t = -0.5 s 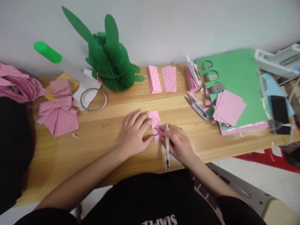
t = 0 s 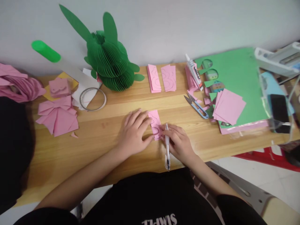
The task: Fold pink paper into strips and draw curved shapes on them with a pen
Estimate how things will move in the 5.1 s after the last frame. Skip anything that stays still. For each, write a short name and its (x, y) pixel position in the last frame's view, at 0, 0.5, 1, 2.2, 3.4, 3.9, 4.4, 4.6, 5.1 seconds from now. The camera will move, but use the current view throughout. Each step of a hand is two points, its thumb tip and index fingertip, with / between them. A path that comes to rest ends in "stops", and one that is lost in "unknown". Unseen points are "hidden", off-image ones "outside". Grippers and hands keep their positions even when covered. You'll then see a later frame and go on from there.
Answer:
clear white pen: (167, 146) (168, 148) (170, 152) (170, 151) (170, 150) (169, 150) (166, 150) (166, 150) (168, 144)
left hand: (153, 134)/(152, 121) (153, 134)/(153, 121) (151, 133)/(153, 121) (153, 133)/(153, 121) (155, 132)/(152, 120) (153, 133)/(152, 120) (153, 133)/(152, 121) (153, 134)/(155, 123) (155, 134)/(157, 126)
right hand: (162, 137)/(159, 134) (162, 138)/(160, 135) (162, 139)/(160, 136) (163, 140)/(159, 136) (163, 139)/(159, 136) (163, 138)/(158, 135) (164, 139)/(156, 135) (164, 138)/(156, 135) (164, 130)/(158, 127)

